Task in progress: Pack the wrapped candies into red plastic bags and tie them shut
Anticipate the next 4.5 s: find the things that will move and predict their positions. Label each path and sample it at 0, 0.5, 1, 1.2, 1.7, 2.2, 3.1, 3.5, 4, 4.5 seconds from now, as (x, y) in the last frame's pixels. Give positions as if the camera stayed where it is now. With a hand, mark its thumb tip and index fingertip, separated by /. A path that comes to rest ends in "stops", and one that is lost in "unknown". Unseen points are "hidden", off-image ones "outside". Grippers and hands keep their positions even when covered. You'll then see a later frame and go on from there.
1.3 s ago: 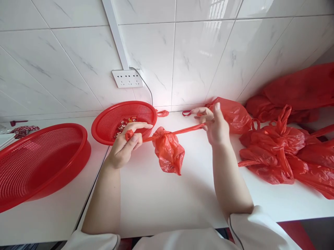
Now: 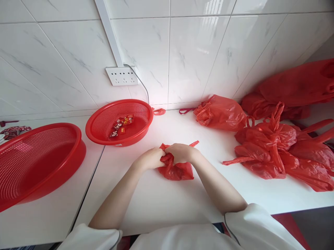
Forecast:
small knotted red plastic bag: (176, 167) (178, 159) (310, 124) (300, 133) (295, 131) stops
red bag stuffed with spare bags: (221, 114) (221, 114) (221, 114) (221, 114) (221, 114) (213, 119) (212, 116) (189, 110) (223, 115) (223, 115)
thin red plastic bag: hidden hidden hidden hidden hidden hidden hidden (215, 117) (166, 144) (153, 143)
left hand: (164, 164)/(161, 164) (165, 157)/(166, 155) (157, 146)/(156, 143) (158, 146)/(157, 144) (159, 148)/(159, 146) (158, 149)/(157, 147) (157, 151)/(158, 149) (159, 151)/(160, 151) (158, 132)/(160, 123) (150, 133)/(153, 127)
right hand: (175, 162)/(172, 160) (183, 150)/(182, 153) (298, 129)/(301, 130) (279, 134)/(283, 137) (239, 112)/(235, 113) (194, 125)/(196, 126) (214, 130)/(215, 128) (227, 107)/(221, 112) (177, 133)/(172, 135) (174, 123)/(170, 123)

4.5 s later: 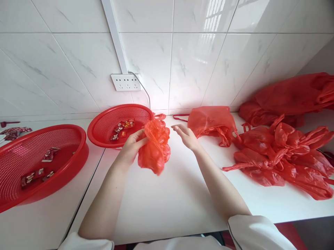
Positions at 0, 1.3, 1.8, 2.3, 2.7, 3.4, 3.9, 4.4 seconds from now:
thin red plastic bag: (154, 146) (168, 158) (161, 157) (164, 160) (158, 170) (157, 170) (151, 173) (154, 170)
smaller round red colander basket: (121, 126) (121, 126) (121, 126) (121, 126) (121, 126) (121, 126) (121, 129) (132, 120)
right hand: (175, 128)/(171, 127) (189, 143)/(185, 149) (166, 154)/(160, 156) (179, 160)/(173, 154) (166, 174)/(155, 163) (176, 176)/(164, 155) (149, 169)/(139, 164) (156, 151)/(150, 150)

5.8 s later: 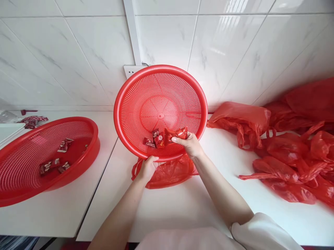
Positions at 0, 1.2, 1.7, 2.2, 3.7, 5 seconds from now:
smaller round red colander basket: (161, 113) (162, 115) (161, 115) (160, 114) (142, 109) (143, 109)
red, gold and white snack packet: (175, 135) (173, 130) (176, 130) (172, 131) (167, 146) (164, 147)
left hand: (158, 156)/(163, 150) (159, 156)/(164, 151) (159, 156)/(162, 151) (158, 156)/(162, 151) (148, 151)/(152, 146) (149, 151)/(153, 148)
right hand: (172, 140)/(172, 135) (181, 127)/(179, 137) (185, 125)/(172, 133) (178, 132)/(171, 132) (165, 147)/(165, 150) (167, 151)/(165, 144)

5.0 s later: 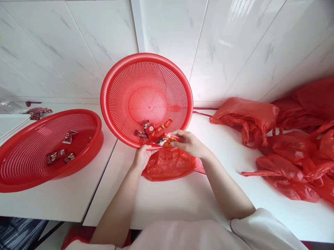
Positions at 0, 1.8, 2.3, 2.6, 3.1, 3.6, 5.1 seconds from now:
smaller round red colander basket: (147, 102) (151, 103) (150, 102) (145, 101) (146, 98) (163, 102) (168, 103)
red, gold and white snack packet: (168, 140) (170, 131) (169, 136) (171, 161) (159, 164) stops
small red wrapped candy: (154, 134) (154, 134) (154, 134) (154, 134) (154, 134) (163, 139) (171, 159)
left hand: (152, 145)/(156, 141) (154, 146)/(158, 141) (153, 145)/(157, 141) (151, 144)/(156, 139) (153, 145)/(158, 139) (159, 150)/(162, 147) (162, 152)/(164, 148)
right hand: (171, 144)/(169, 138) (174, 133)/(175, 128) (173, 137)/(173, 131) (172, 155)/(167, 156) (171, 142)/(166, 142) (165, 151)/(159, 141) (166, 144)/(168, 132)

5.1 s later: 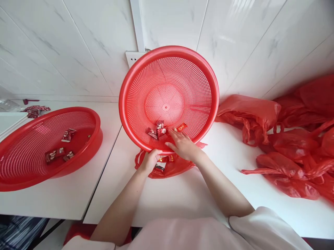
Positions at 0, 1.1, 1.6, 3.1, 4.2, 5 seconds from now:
smaller round red colander basket: (169, 101) (151, 95) (178, 101) (159, 99) (169, 103) (157, 100)
dark red and white wrapped candy: (160, 125) (160, 125) (160, 125) (160, 125) (160, 125) (177, 140)
red and orange wrapped candy: (182, 127) (182, 127) (180, 132) hidden hidden (184, 155)
small gold and red candy: (174, 130) (174, 130) (174, 130) (170, 142) hidden hidden
left hand: (162, 150)/(164, 146) (154, 145)/(159, 139) (162, 152)/(162, 154) (155, 146)/(158, 143) (163, 151)/(167, 143) (157, 146)/(161, 140)
right hand: (167, 142)/(168, 130) (177, 141)/(176, 143) (174, 136)/(173, 135) (172, 144)/(165, 141) (170, 138)/(166, 131) (175, 135)/(170, 132)

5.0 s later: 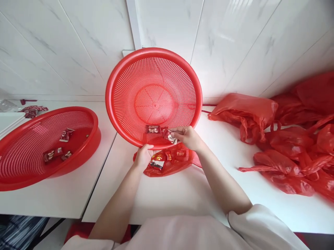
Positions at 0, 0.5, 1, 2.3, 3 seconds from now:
smaller round red colander basket: (154, 99) (147, 95) (163, 96) (157, 98) (140, 93)
dark red and white wrapped candy: (173, 138) (174, 159) stops
dark red and white wrapped candy: (153, 129) (153, 129) (153, 129) (153, 129) (161, 144)
red candy with round white logo: (165, 131) (165, 131) (169, 142) (163, 163) (163, 163)
left hand: (154, 145)/(157, 139) (152, 144)/(156, 139) (156, 147)/(159, 145) (155, 146)/(159, 143) (144, 141)/(150, 137)
right hand: (172, 134)/(167, 131) (171, 133)/(167, 133) (171, 145)/(166, 143) (167, 141)/(161, 138) (166, 139)/(166, 138)

